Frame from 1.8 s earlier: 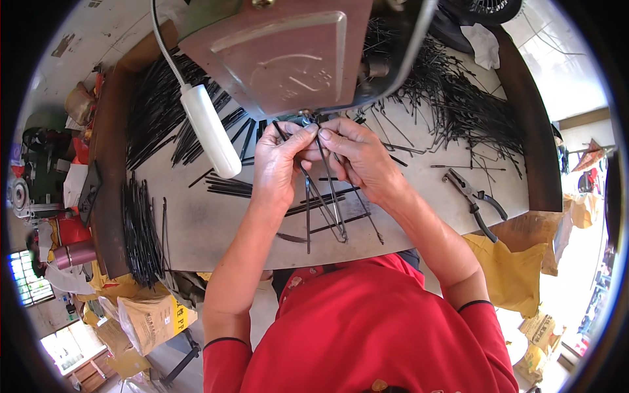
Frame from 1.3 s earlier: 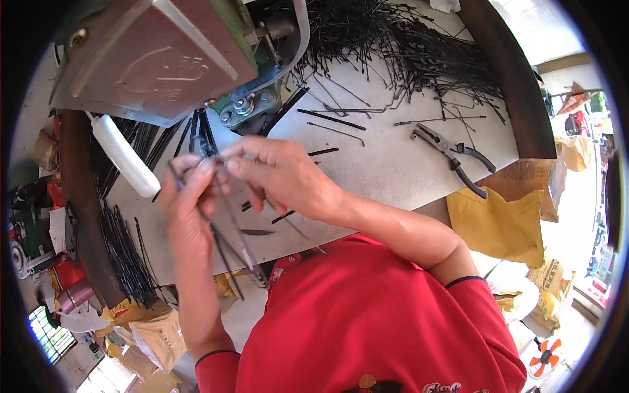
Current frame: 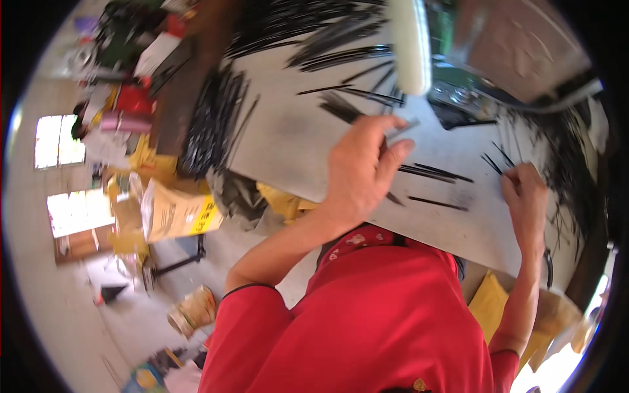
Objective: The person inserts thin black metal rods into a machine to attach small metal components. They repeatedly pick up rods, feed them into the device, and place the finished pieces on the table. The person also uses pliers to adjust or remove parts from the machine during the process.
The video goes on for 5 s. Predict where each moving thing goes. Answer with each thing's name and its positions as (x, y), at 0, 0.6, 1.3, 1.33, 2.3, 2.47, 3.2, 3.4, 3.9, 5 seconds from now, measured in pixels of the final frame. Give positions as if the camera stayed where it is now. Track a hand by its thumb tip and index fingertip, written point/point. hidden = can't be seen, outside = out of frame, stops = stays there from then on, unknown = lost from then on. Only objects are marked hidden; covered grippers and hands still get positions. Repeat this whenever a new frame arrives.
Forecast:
folding black umbrella rib assembly: (391, 136) (238, 186) hidden hidden hidden hidden hidden hidden hidden hidden
short black metal rod: hidden hidden hidden hidden (445, 103) (443, 104) (442, 119) (440, 121) (444, 100) (451, 107)
thin hooked wire: hidden hidden (487, 169) (483, 168) (465, 127) (456, 115) (459, 130) (459, 134) hidden hidden
left hand: (397, 141)/(393, 124) (245, 194)/(246, 193) (316, 111)/(312, 92) (340, 115)/(339, 95) (444, 97)/(445, 85) (444, 98)/(445, 85) (448, 127)/(447, 119) (437, 118)/(444, 125) (442, 94)/(442, 84) (449, 99)/(450, 92)
right hand: (509, 180)/(512, 179) (507, 177)/(510, 165) (502, 183)/(504, 182) (500, 183)/(500, 180) (474, 150)/(468, 144) (460, 134)/(461, 124) (468, 141)/(469, 125) (466, 147)/(466, 142) (462, 125)/(467, 121) (467, 130)/(469, 124)

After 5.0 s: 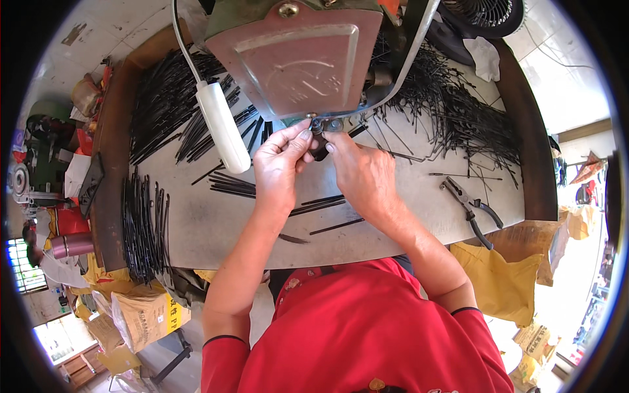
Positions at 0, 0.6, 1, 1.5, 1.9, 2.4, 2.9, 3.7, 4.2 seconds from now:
short black metal rod: (314, 138) (321, 159) (358, 166) (371, 210) (385, 188) (335, 152) (333, 153) stops
thin hooked wire: hidden hidden hidden (355, 204) (368, 173) (324, 132) stops
left hand: (308, 133)/(309, 124) (317, 136)/(316, 137) (313, 157)/(316, 149) (239, 120)/(236, 116) (227, 120)/(226, 110) (306, 141)/(302, 126) (307, 136)/(305, 122) stops
right hand: (337, 150)/(337, 143) (340, 150)/(337, 143) (382, 166)/(380, 166) (375, 213)/(380, 209) (377, 183)/(372, 183) (332, 139)/(323, 141) stops

